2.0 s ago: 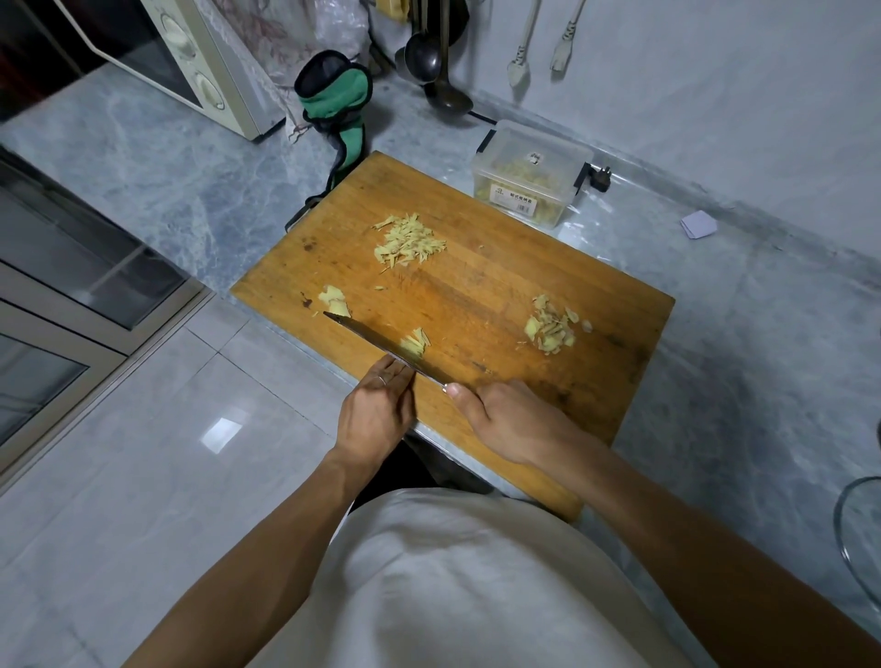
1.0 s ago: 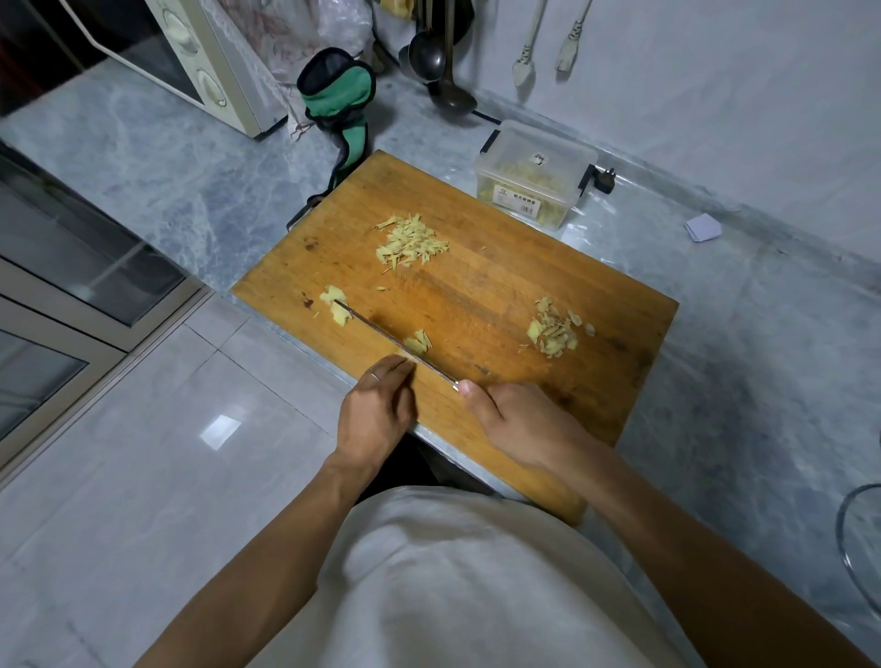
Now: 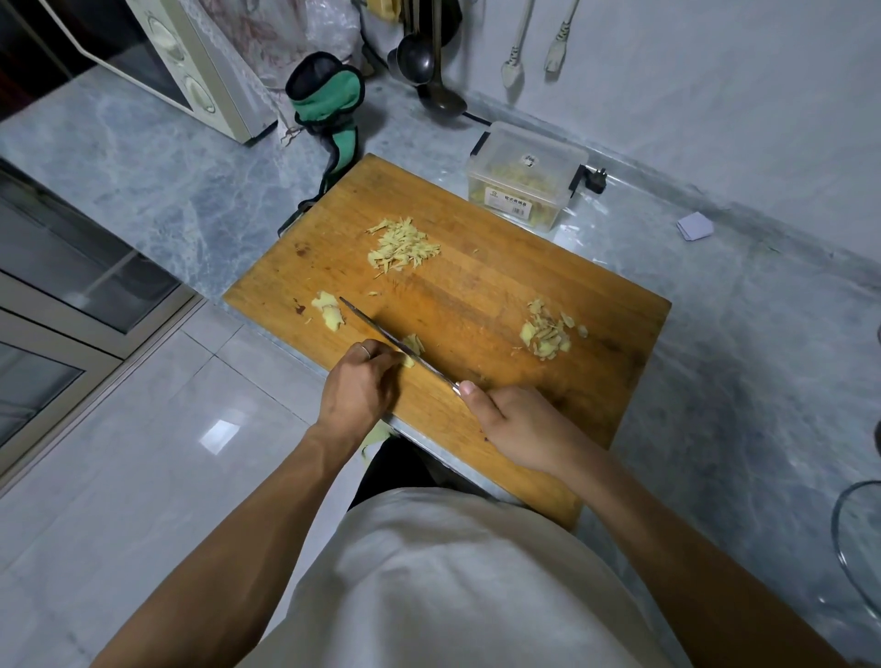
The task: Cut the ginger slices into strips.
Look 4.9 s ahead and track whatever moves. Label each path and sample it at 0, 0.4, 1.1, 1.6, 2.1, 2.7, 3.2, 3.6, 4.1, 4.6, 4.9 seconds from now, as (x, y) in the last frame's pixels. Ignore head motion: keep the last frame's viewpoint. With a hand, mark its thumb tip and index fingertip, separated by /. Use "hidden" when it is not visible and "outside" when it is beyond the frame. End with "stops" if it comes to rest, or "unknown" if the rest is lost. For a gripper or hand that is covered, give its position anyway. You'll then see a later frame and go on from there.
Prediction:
kitchen knife: (412, 354) (411, 355) (400, 354) (401, 356) (399, 352) (400, 351) (394, 353) (396, 355) (395, 358) (394, 357) (415, 364)
left hand: (392, 373)/(398, 359) (383, 386)/(395, 362) (395, 384)/(395, 370) (400, 386)/(395, 372) (401, 385)/(397, 370) (402, 386)/(397, 369) (399, 387)/(397, 376) (399, 386)/(396, 379) (399, 387)/(397, 375) (399, 384)/(397, 373) (393, 383)/(396, 365)
right hand: (462, 379)/(503, 431) (458, 383)/(499, 434) (447, 381)/(487, 436) (445, 381)/(485, 439) (444, 381)/(483, 438) (441, 376)/(479, 437) (436, 382)/(477, 438) (440, 386)/(475, 445) (439, 383)/(474, 445) (437, 384)/(474, 446) (451, 379)/(478, 440)

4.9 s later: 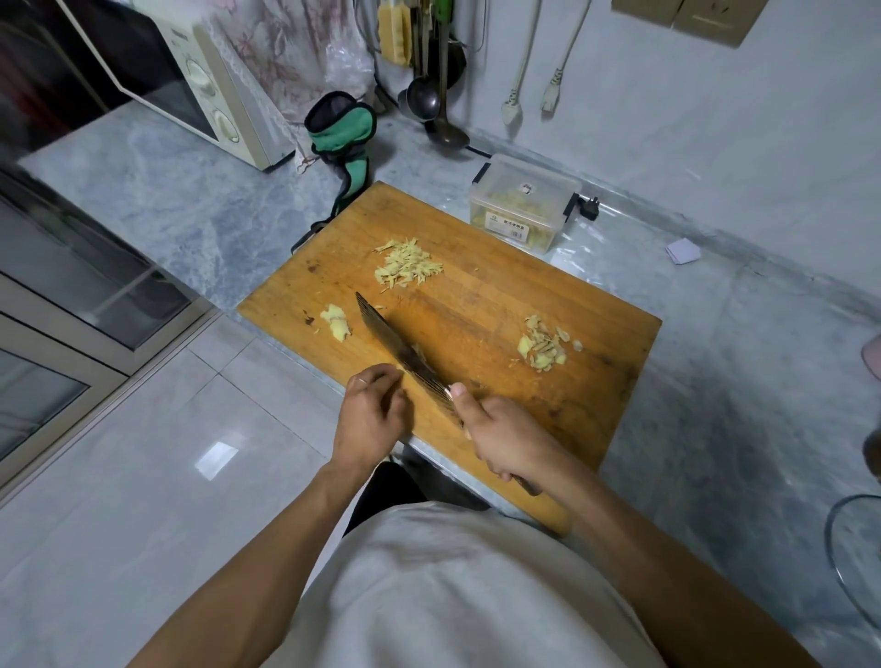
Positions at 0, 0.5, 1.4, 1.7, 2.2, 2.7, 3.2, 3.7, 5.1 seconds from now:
kitchen knife: (417, 366) (444, 370) (481, 322) (473, 312) (477, 261) (466, 257) (457, 267) (420, 288) (444, 298)
ginger slices, first stack: hidden hidden (412, 359) (414, 365) (409, 293) (408, 279) hidden hidden hidden
ginger slices, second stack: (336, 321) (336, 321) (336, 321) (336, 321) hidden hidden hidden (333, 298) (403, 310)
left hand: (395, 390)/(399, 373) (371, 333)/(373, 317) (407, 362)/(411, 347) (409, 368)/(424, 362) (409, 297)/(423, 294) (393, 273)/(405, 268) (374, 281)/(389, 275) (321, 322)/(329, 305) (338, 319)/(340, 320)
right hand: (451, 382)/(476, 441) (468, 403)/(510, 408) (509, 362)/(550, 396) (503, 356)/(546, 388) (504, 302)/(527, 348) (498, 291)/(518, 348) (491, 298)/(505, 353) (453, 323)/(465, 372) (471, 338)/(483, 391)

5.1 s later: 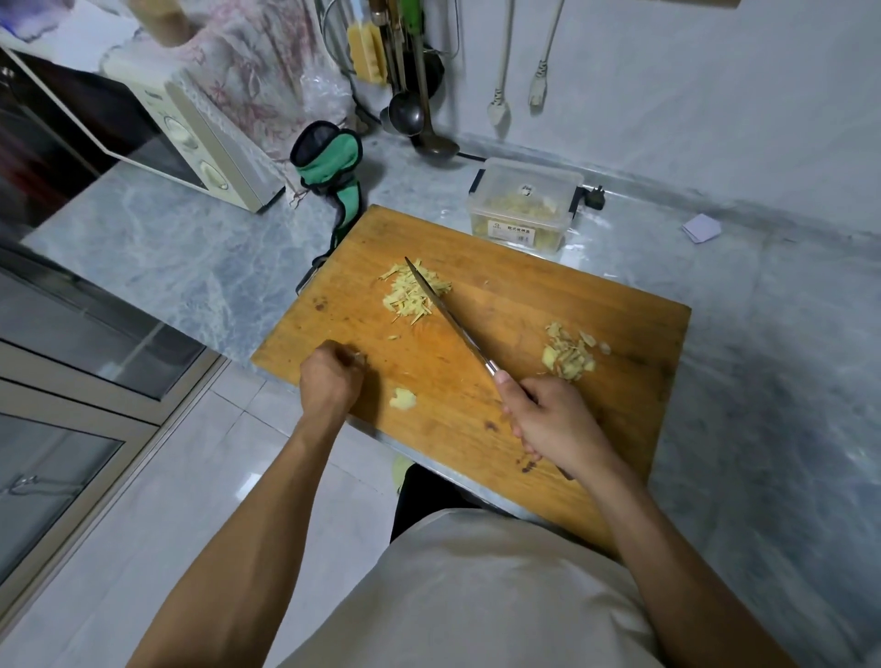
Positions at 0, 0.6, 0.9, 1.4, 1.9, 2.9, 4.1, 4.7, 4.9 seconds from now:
kitchen knife: (460, 328) (473, 329) (467, 334) (471, 333) (472, 333) (457, 347) (428, 364) stops
ginger slices, second stack: (402, 399) (402, 399) (402, 399) (402, 399) (453, 373) (439, 381) (426, 365) (420, 370) (420, 363)
single ginger slice: hidden (405, 388) (409, 400) (427, 409) (429, 410) hidden hidden hidden hidden
left hand: (353, 358)/(355, 358) (403, 388)/(412, 368) (390, 405)/(402, 396) (418, 406)/(422, 404) (423, 376)/(423, 373) (418, 391)/(399, 392) (417, 400)/(420, 381) (403, 427)/(420, 386) (403, 413)/(419, 387)
right hand: (495, 368)/(514, 417) (509, 373)/(524, 419) (501, 381)/(521, 425) (505, 380)/(520, 426) (505, 379)/(523, 425) (497, 392)/(525, 434) (478, 383)/(507, 420) (472, 366)/(509, 412) (470, 356)/(517, 403)

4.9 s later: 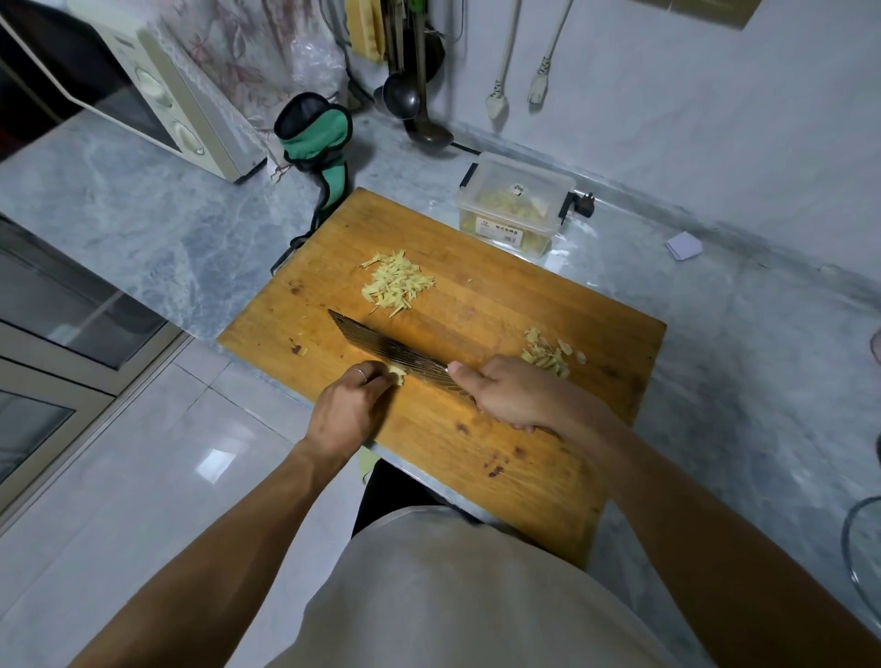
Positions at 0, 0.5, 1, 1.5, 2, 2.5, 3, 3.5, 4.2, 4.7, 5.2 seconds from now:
kitchen knife: (406, 358) (385, 364) (387, 369) (387, 375) (390, 379) (386, 380) stops
left hand: (374, 408)/(392, 383) (387, 407)/(397, 378) (383, 402)/(399, 384) (385, 408)/(400, 388) (386, 407)/(397, 401) stops
right hand: (448, 358)/(491, 409) (437, 383)/(482, 426) (431, 394)/(469, 429) (433, 402)/(469, 432) (430, 409)/(460, 429) (426, 410)/(453, 431) (429, 409)/(459, 437) (423, 408)/(453, 436) (424, 408)/(457, 439) stops

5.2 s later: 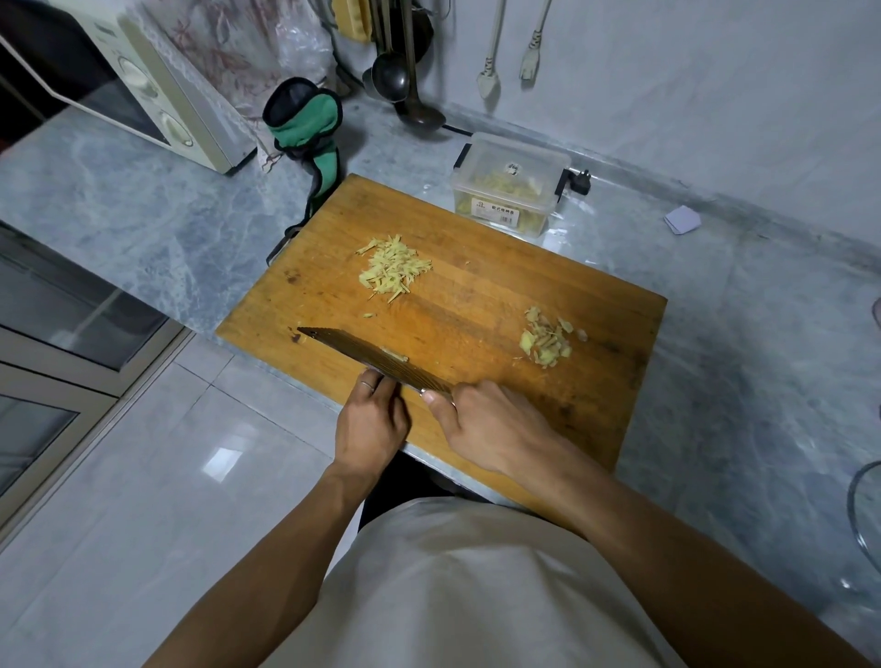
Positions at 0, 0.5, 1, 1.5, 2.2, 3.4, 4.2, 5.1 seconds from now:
left hand: (389, 395)/(399, 389) (388, 400)/(398, 385) (389, 400)/(397, 394) (386, 397)/(396, 399) (388, 402)/(392, 405) stops

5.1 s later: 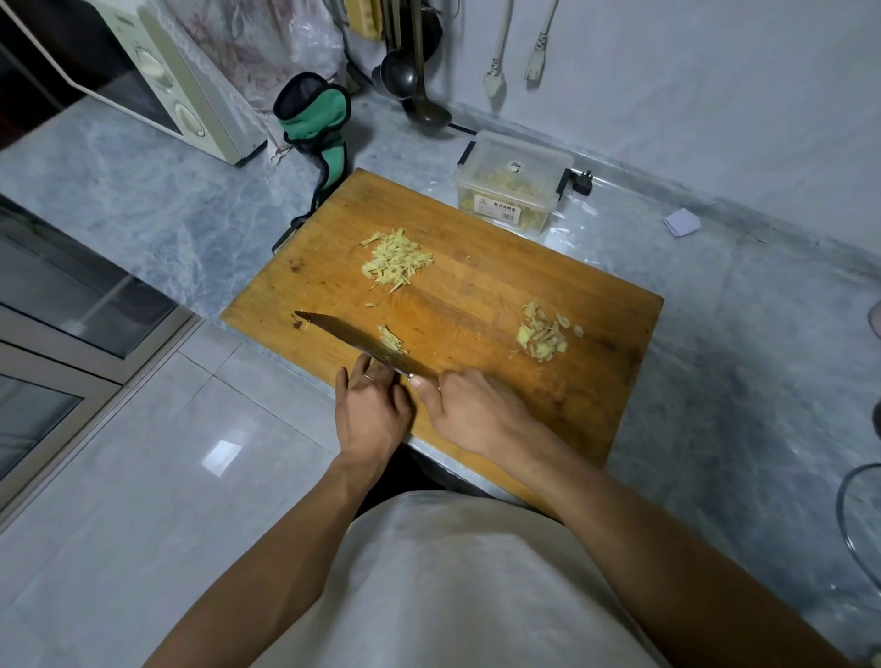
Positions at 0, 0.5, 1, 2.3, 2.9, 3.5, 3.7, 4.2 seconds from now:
kitchen knife: (373, 348) (375, 346) (376, 348) (373, 344) (372, 346) (366, 337) (369, 332) (379, 330)
left hand: (388, 392)/(392, 395) (392, 389)/(397, 379) (392, 389)/(398, 375) (391, 390)/(396, 387) (395, 386)/(396, 392) (386, 381)/(387, 370) (385, 379)/(387, 360) (383, 377)/(387, 355)
right hand: (412, 372)/(446, 410) (418, 369)/(457, 410) (425, 370)/(465, 413) (418, 366)/(457, 408) (415, 368)/(455, 410) (412, 359)/(447, 404) (415, 354)/(447, 397) (423, 346)/(461, 399)

